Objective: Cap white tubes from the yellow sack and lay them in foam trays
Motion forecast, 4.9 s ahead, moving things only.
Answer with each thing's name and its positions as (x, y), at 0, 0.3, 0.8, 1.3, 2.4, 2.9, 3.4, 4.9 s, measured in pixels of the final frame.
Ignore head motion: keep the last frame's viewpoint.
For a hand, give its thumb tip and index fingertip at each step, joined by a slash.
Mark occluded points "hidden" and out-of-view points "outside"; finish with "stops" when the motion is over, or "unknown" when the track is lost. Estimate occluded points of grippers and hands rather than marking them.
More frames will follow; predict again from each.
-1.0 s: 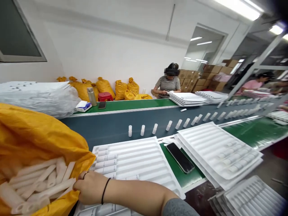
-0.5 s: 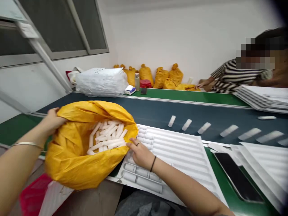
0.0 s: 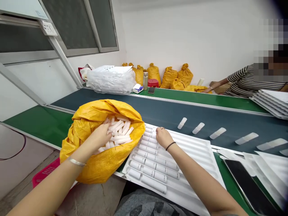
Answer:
plain white tube cap: hidden (118, 132) hidden hidden (182, 120) (209, 127) stops
printed white tube: hidden (152, 129) (175, 138) (191, 147) (179, 125) (194, 127) stops
plain white tube cap: hidden hidden hidden hidden hidden (133, 130) (146, 138) (151, 151)
printed white tube: hidden hidden hidden hidden hidden hidden (162, 137) (163, 152)
left hand: (111, 132)/(113, 126) (120, 135)/(120, 134) (141, 146)/(145, 138) (150, 148)/(151, 141) (119, 123)/(118, 122) (130, 132)/(131, 127) (141, 143)/(142, 136) (149, 157)/(154, 149)
right hand: (158, 133)/(156, 132) (148, 126)/(150, 124) (161, 142)/(156, 137) (174, 146)/(169, 138) (175, 125)/(176, 124) (168, 129)/(167, 129) (163, 140)/(161, 134) (162, 158)/(157, 149)

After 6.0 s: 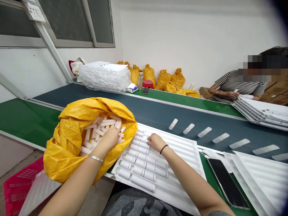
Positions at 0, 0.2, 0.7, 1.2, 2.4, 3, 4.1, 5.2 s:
plain white tube cap: (118, 125) (119, 124) (162, 134) (158, 144) (159, 128) (172, 123) stops
printed white tube: (148, 141) (150, 140) (174, 138) (176, 142) (156, 131) (169, 127) stops
plain white tube cap: hidden hidden hidden hidden (116, 134) (115, 136) (133, 143) (131, 145)
printed white tube: hidden hidden hidden hidden hidden hidden (147, 142) (147, 135)
left hand: (118, 135)/(121, 134) (120, 136)/(121, 134) (139, 142)/(134, 130) (142, 150)/(142, 143) (117, 140)/(122, 133) (117, 135)/(119, 130) (129, 149)/(134, 139) (133, 147)/(135, 143)
right hand: (148, 142)/(148, 142) (150, 142)/(149, 139) (162, 143)/(157, 139) (165, 147)/(160, 140) (158, 133)/(158, 130) (155, 136)/(155, 138) (150, 145)/(147, 137) (154, 135)/(149, 127)

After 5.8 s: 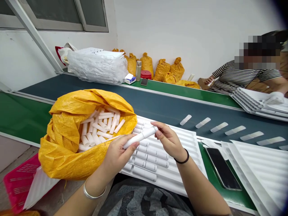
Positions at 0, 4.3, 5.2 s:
plain white tube cap: (134, 140) (211, 119) (211, 119)
printed white tube: (150, 131) (205, 124) (205, 124)

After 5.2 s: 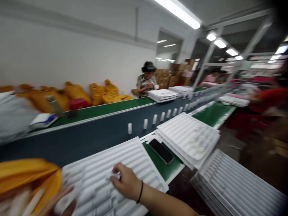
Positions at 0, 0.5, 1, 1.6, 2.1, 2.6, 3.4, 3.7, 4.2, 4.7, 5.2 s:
plain white tube cap: hidden outside outside hidden (107, 138) (74, 161) stops
printed white tube: (113, 176) hidden hidden hidden (106, 145) (73, 167) stops
plain white tube cap: hidden hidden hidden hidden outside (46, 213) (88, 202) (84, 200) (88, 197) (95, 193) (93, 197)
printed white tube: hidden (120, 202) (120, 202) (120, 202) (120, 202) (119, 202) (70, 213) (74, 202) (81, 196) (85, 193) (80, 198)
right hand: (112, 179)/(112, 172) (109, 185)/(98, 180) (107, 179)/(99, 174) (102, 193)/(96, 187) (116, 139)/(119, 138) (128, 197)/(126, 199) (97, 197)/(80, 198) (95, 190)/(86, 186) (95, 187)/(91, 181) (97, 185)/(95, 181) (98, 189)/(88, 186)

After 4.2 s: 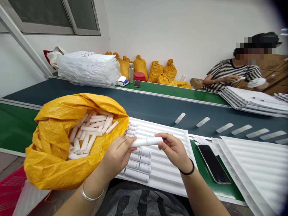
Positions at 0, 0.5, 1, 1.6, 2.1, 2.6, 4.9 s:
plain white tube cap: (139, 142) (143, 144) (140, 145) (142, 147) (144, 142) (146, 143) (175, 113)
printed white tube: (155, 141) (157, 142) (157, 142) (155, 142) (155, 138) (155, 142) (171, 118)
left hand: (133, 147)/(138, 139) (136, 147)/(142, 139) (146, 151)/(146, 140) (145, 151)/(148, 141) (146, 145)/(148, 138) (144, 146)/(150, 143) unknown
right hand: (158, 142)/(155, 137) (161, 142)/(157, 138) (161, 145)/(157, 138) (160, 139)/(154, 138) (157, 132)/(156, 137) (152, 135)/(157, 141) (133, 125)/(134, 123)

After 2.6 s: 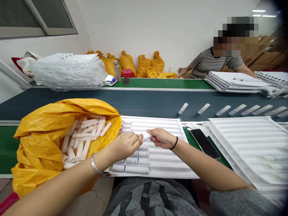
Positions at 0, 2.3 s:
plain white tube cap: (142, 139) (165, 105)
printed white tube: (148, 136) (162, 110)
right hand: (145, 130)/(150, 134) (127, 123)/(127, 122)

